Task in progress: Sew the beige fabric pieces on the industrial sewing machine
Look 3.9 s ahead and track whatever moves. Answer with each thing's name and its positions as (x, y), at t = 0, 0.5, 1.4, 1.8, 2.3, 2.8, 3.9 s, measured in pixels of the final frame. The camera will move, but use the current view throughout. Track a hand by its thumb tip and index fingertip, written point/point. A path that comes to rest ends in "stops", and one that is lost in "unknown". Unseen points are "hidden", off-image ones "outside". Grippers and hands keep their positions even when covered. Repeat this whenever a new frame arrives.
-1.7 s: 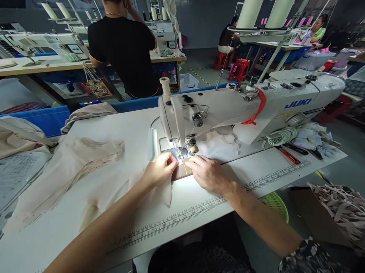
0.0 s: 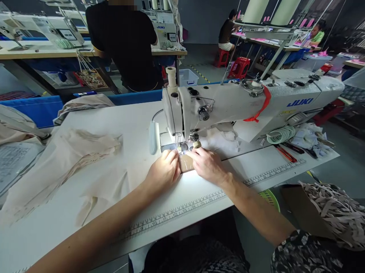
sheer beige fabric piece: (139, 173) (138, 171) (144, 182) (151, 227) (167, 230) hidden hidden
sheer beige fabric piece: (102, 196) (102, 196) (102, 196) (127, 236) (150, 244) hidden hidden
left hand: (178, 163)/(181, 158) (178, 163)/(182, 158) (164, 148)/(168, 144) (126, 211)/(116, 219) (138, 255)/(134, 260) (194, 260)/(199, 244) (155, 158)/(155, 165)
right hand: (196, 158)/(187, 158) (190, 142)/(192, 149) (175, 168)/(174, 164) (172, 249)/(169, 251) (184, 220)/(185, 224) (229, 143)/(224, 144) (219, 130)/(216, 127)

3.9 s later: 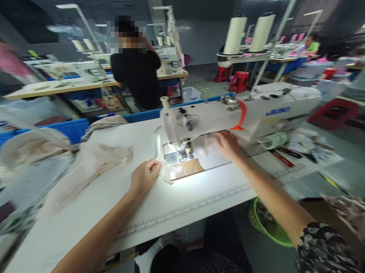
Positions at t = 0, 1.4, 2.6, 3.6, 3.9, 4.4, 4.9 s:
sheer beige fabric piece: hidden (141, 195) (150, 187) (145, 174) stops
left hand: (159, 165)/(159, 172) (177, 166)/(173, 169) (175, 164)/(173, 166) (179, 169)/(182, 164) (179, 170)/(182, 164) (178, 170)/(182, 165) (175, 164)/(180, 161)
right hand: (216, 139)/(213, 137) (182, 173)/(184, 174) (184, 172)/(182, 171) (191, 160)/(189, 165) (190, 161)/(189, 167) (188, 152)/(191, 158) (193, 152)/(196, 161)

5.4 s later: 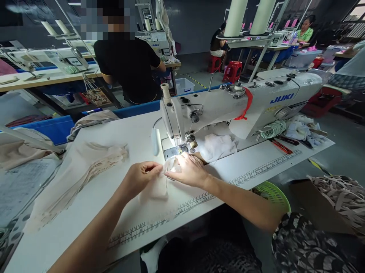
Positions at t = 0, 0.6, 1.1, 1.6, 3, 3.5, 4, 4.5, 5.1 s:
sheer beige fabric piece: (155, 191) (136, 199) (121, 189) stops
sheer beige fabric piece: hidden hidden hidden (154, 205) (155, 190) (142, 183) (141, 178) stops
left hand: (163, 166)/(161, 175) (137, 179)/(135, 184) (111, 151)/(114, 155) (148, 176)/(145, 183) unknown
right hand: (165, 172)/(175, 165) (179, 166)/(180, 169) (189, 161)/(185, 163) (188, 174)/(186, 173) (186, 166)/(182, 163) (186, 165)/(182, 162) (192, 155)/(188, 157) (188, 148)/(190, 153) (190, 144)/(194, 151)

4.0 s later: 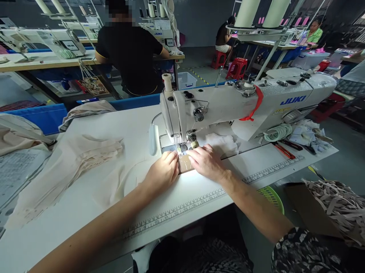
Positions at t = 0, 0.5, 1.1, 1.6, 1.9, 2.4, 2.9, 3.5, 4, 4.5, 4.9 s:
sheer beige fabric piece: (113, 188) (113, 188) (113, 188) (113, 188) (153, 255) (155, 245) hidden hidden hidden hidden hidden
sheer beige fabric piece: (136, 176) (136, 175) (136, 173) (142, 189) (165, 262) (171, 234) hidden hidden hidden hidden hidden
left hand: (177, 163)/(182, 157) (177, 164)/(181, 157) (177, 161)/(181, 155) (155, 151)/(152, 153) (111, 226)/(99, 237) (144, 253)/(140, 263) unknown
right hand: (191, 155)/(187, 156) (187, 147)/(188, 152) (190, 142)/(193, 150) (155, 207)/(152, 180) (172, 252)/(170, 253) unknown

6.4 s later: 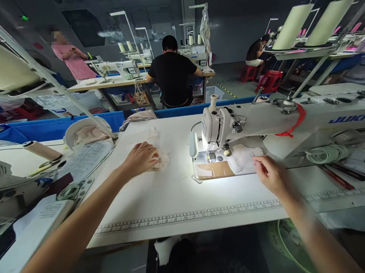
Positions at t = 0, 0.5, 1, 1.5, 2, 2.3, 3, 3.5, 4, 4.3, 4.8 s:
sheer beige fabric piece: hidden (164, 178) (179, 188) (181, 184) (179, 185) (179, 174) (177, 171) (177, 171) (178, 169) (176, 176) (181, 184)
left hand: (157, 159)/(155, 159) (180, 163)/(175, 164) (207, 165)/(202, 168) (206, 165)/(202, 169) (204, 164)/(203, 166) (207, 175)/(212, 170) (206, 167)/(209, 163) (205, 168)/(209, 163) (204, 166)/(209, 161) (203, 163)/(207, 160) (193, 166)/(188, 174)
right hand: (258, 162)/(252, 160) (216, 182)/(209, 176) (212, 173)/(209, 170) (219, 169)/(216, 172) (213, 171)/(211, 171) (212, 172)/(210, 171) (222, 163)/(216, 166) (219, 153)/(219, 158) (219, 152)/(221, 160) (222, 155)/(225, 164) (197, 172)/(203, 172)

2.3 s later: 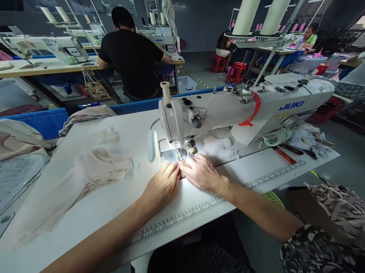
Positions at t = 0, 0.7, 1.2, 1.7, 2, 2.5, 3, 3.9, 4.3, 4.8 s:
sheer beige fabric piece: (143, 182) (140, 179) (141, 178) (141, 177) (141, 185) (145, 194) (123, 220) (106, 203) stops
sheer beige fabric piece: hidden hidden hidden hidden hidden hidden hidden (80, 234) (135, 222) (148, 200)
left hand: (177, 176)/(183, 168) (177, 167)/(181, 161) (176, 168)/(181, 161) (175, 166)/(181, 159) (174, 163)/(179, 158) (160, 169)/(156, 179) (133, 187)/(132, 194) (108, 181)/(106, 185) (153, 180)/(149, 188) (170, 166)/(165, 173)
right hand: (184, 171)/(182, 169) (193, 159)/(188, 163) (190, 149)/(191, 154) (190, 148)/(192, 156) (193, 150)/(197, 159) (167, 174)/(175, 172) (176, 170)/(176, 174) (175, 201)/(174, 188) (179, 187)/(178, 175) (180, 175)/(180, 170)

